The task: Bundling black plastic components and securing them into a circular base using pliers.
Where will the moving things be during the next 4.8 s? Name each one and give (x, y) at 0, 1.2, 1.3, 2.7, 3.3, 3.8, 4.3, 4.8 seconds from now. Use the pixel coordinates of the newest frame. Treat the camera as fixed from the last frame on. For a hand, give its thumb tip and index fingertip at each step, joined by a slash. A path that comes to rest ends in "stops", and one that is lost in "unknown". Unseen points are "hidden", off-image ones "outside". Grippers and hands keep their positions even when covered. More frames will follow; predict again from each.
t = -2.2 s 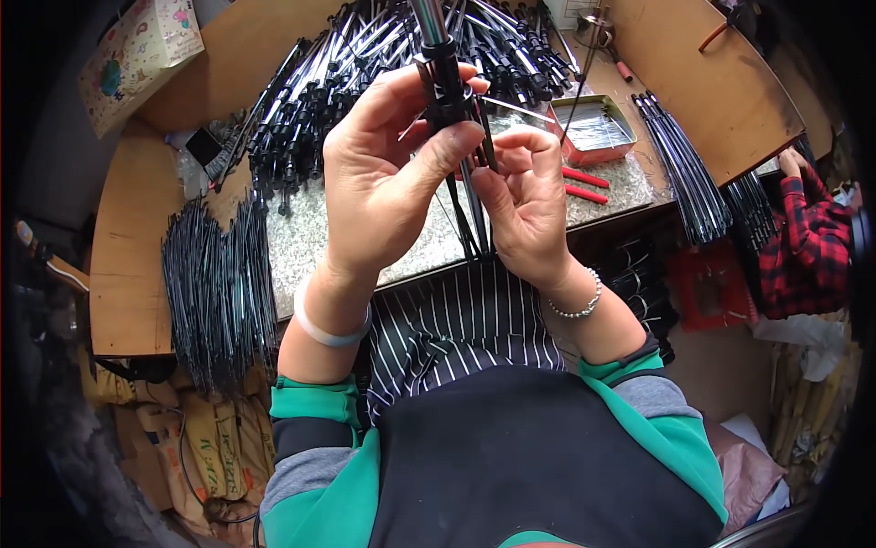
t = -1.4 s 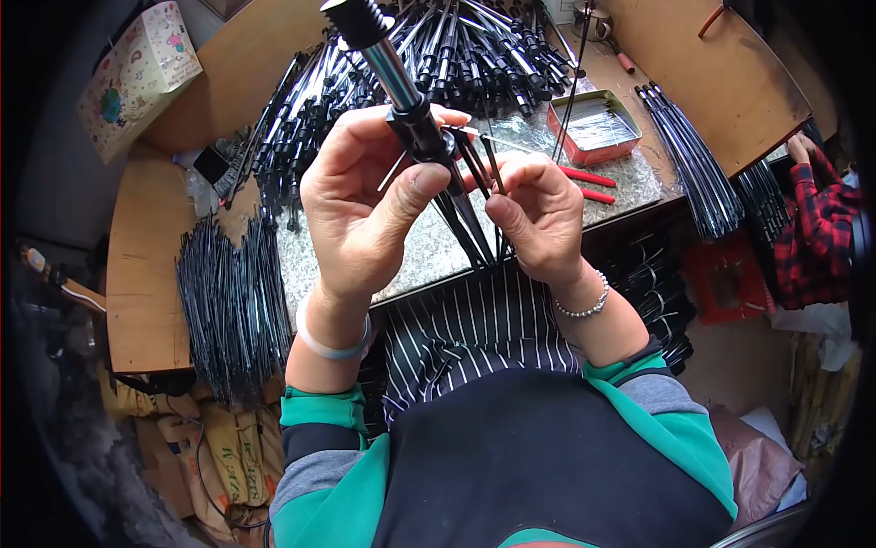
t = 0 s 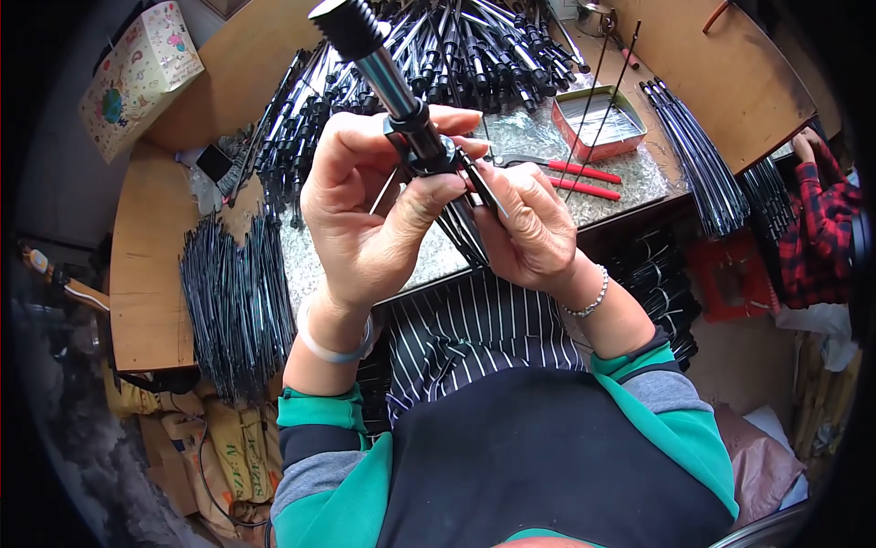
umbrella shaft with black ribs: (430, 156) (440, 147) (440, 145) (444, 151) (460, 126) (463, 110) stops
left hand: (455, 184)/(409, 145) (469, 169)/(414, 126) (472, 168)/(416, 123) (443, 189)/(334, 58) (482, 163)/(469, 88) (481, 133)/(470, 63) (468, 134)/(458, 55) (468, 130)/(462, 58)
right hand: (487, 200)/(475, 164) (461, 204)/(481, 142) (460, 203)/(481, 141) (471, 193)/(428, 162) (480, 200)/(478, 178) (474, 185)/(487, 163) (478, 186)/(483, 162) (470, 188)/(484, 166)

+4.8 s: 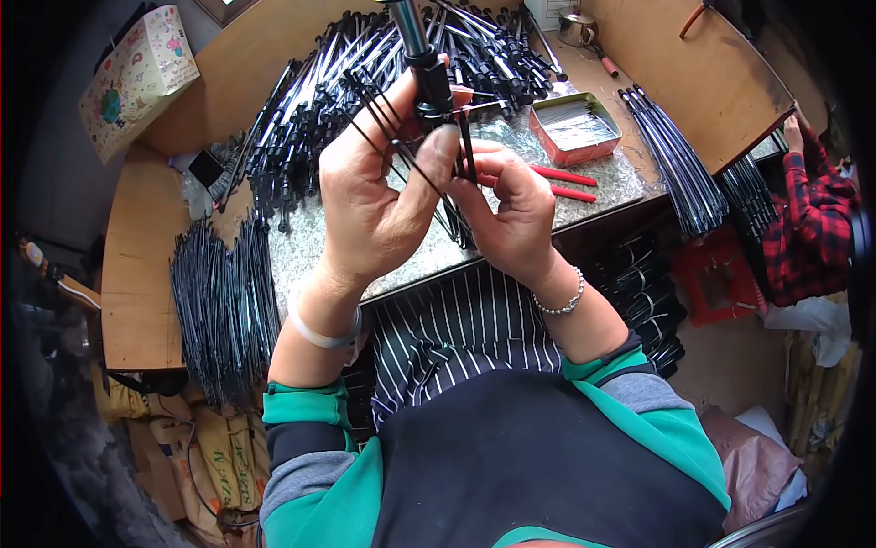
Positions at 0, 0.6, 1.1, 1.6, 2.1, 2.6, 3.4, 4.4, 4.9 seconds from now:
umbrella shaft with black ribs: (439, 116) (439, 119) (412, 131) (350, 145) (334, 221) (420, 258) (371, 230) (381, 241) (388, 247)
red-handled pliers: (554, 181) (554, 181) (554, 181) (554, 181) (554, 181) (554, 181) (524, 174) (476, 271) (489, 296)
left hand: (439, 130)/(435, 67) (432, 129)/(421, 59) (452, 133)/(420, 75) (404, 127)/(370, 76) (390, 199)/(368, 150) (463, 247)/(458, 198) (408, 220)/(419, 196) (417, 238)/(429, 211) (431, 251)/(437, 210)
right hand: (445, 187)/(458, 166) (450, 184)/(458, 163) (439, 188)/(454, 170) (418, 189)/(426, 174) (420, 292)/(425, 256) (438, 295)/(450, 229) (547, 207)/(551, 187) (521, 311)/(503, 261) (529, 353)/(506, 316)

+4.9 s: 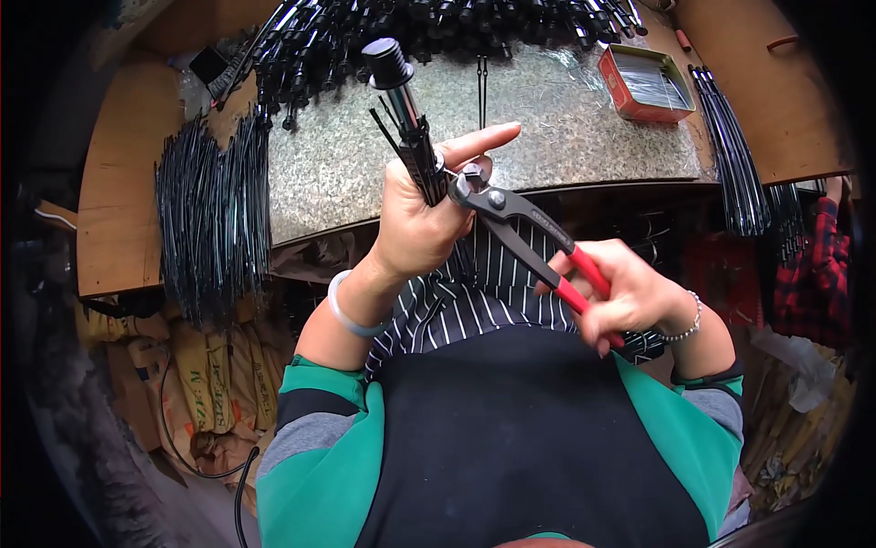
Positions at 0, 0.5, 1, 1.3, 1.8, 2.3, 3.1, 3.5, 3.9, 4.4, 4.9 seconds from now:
umbrella shaft with black ribs: (422, 158) (436, 156) (453, 151) (441, 153) (731, 154) (712, 114) hidden hidden hidden hidden hidden
red-handled pliers: (534, 240) (532, 207) (552, 192) (582, 126) (590, 138) (590, 138) (598, 125) (617, 132) (614, 126) (617, 129) (631, 131)
left hand: (490, 172)/(496, 125) (501, 171)/(508, 129) (492, 172)/(513, 115) (474, 102)/(495, 57) outside/(774, 43) (627, 419)/(713, 305) (257, 163)/(242, 169) (241, 164)/(228, 163) (228, 162)/(217, 165) (236, 167)/(232, 167) (202, 136)/(188, 132)
right hand: (568, 316)/(547, 267) (577, 252)/(548, 190) (587, 229)/(597, 207) (591, 166)/(608, 125) (705, 181)/(733, 156) (729, 175)/(739, 151) (605, 148)/(616, 129) (607, 147)/(626, 131) (607, 144)/(626, 129) (609, 147)/(627, 131) (609, 143)/(628, 111)

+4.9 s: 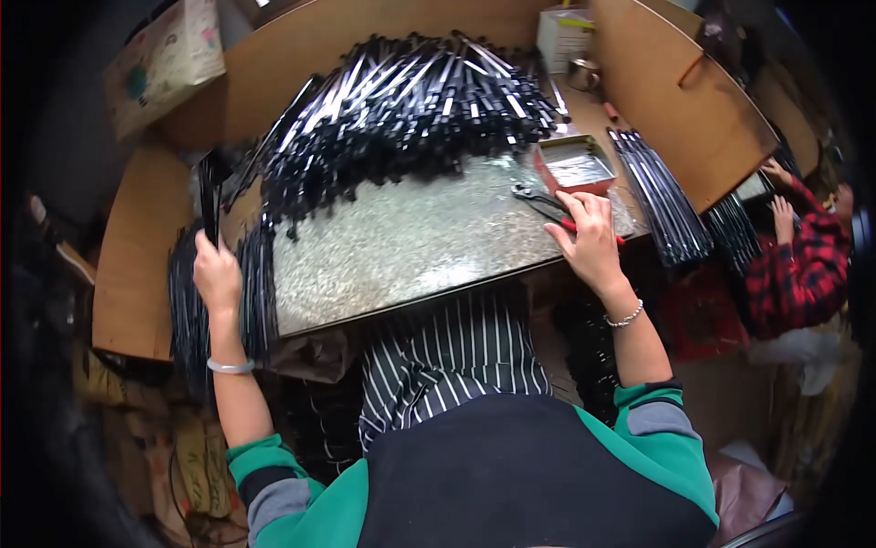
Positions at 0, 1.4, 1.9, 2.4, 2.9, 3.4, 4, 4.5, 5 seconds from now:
bunch of thin black umbrella ribs: (211, 219) (419, 274) (451, 247) (426, 224) (403, 216) (331, 193) (350, 212) (354, 230) (296, 245)
left hand: (221, 235)/(208, 229) (433, 374)/(445, 406) (502, 409)/(502, 417) (407, 233)/(307, 147) (350, 148)/(299, 97) (257, 125)/(244, 110) (345, 167)/(325, 129) (329, 165)/(298, 140) (278, 192)/(243, 162)
right hand: (548, 228)/(559, 196) (502, 272)/(512, 236) (472, 350)/(456, 341) (511, 337)/(488, 313) (517, 314)/(486, 312) (561, 275)/(566, 259) (478, 328)/(456, 311) (436, 317)/(409, 304) (424, 223)/(427, 212)

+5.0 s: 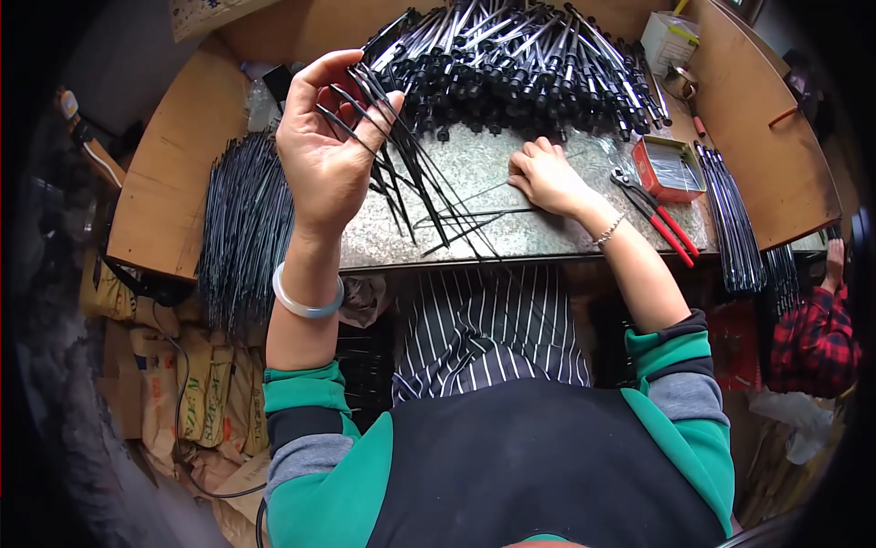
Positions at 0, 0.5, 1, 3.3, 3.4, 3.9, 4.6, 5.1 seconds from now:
bunch of thin black umbrella ribs: (408, 162) (433, 164) (520, 173) (487, 166) (478, 166) (517, 153) (572, 140) (540, 213)
left hand: (401, 97)/(363, 53) (436, 113)/(400, 71) (508, 127)/(459, 79) (528, 350)/(524, 353) (536, 357)/(532, 354) (481, 175)/(482, 195) (481, 95)/(499, 107) (553, 184)/(562, 184)
right hand: (512, 179)/(516, 168) (546, 203)/(533, 212) (593, 268)/(559, 247) (495, 226)/(474, 199) (496, 229)/(469, 206) (536, 239)/(524, 232) (635, 240)/(596, 225) (556, 289)/(554, 279)

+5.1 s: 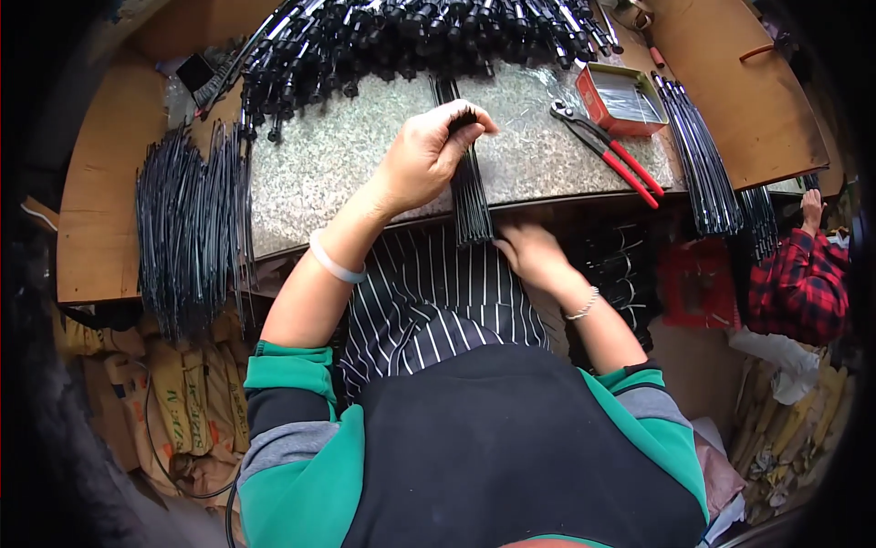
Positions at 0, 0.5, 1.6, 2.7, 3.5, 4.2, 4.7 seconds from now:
bunch of thin black umbrella ribs: (465, 164) (467, 163) (469, 166) (469, 168) (468, 170) (475, 159) (477, 191)
thin silver wires: hidden hidden hidden (494, 180) (479, 188) (449, 211) (509, 274)
left hand: (478, 129)/(489, 128) (461, 168)/(471, 135) (474, 180)/(520, 177) (481, 181)/(518, 178) (486, 184)/(510, 172) (488, 219)/(506, 180) (451, 309)/(501, 192)
right hand: (503, 244)/(501, 232) (455, 164)/(454, 144) (623, 92)/(626, 86) (532, 183)/(519, 168) (510, 185)/(506, 170) (488, 212)/(488, 196) (569, 174)/(566, 160)

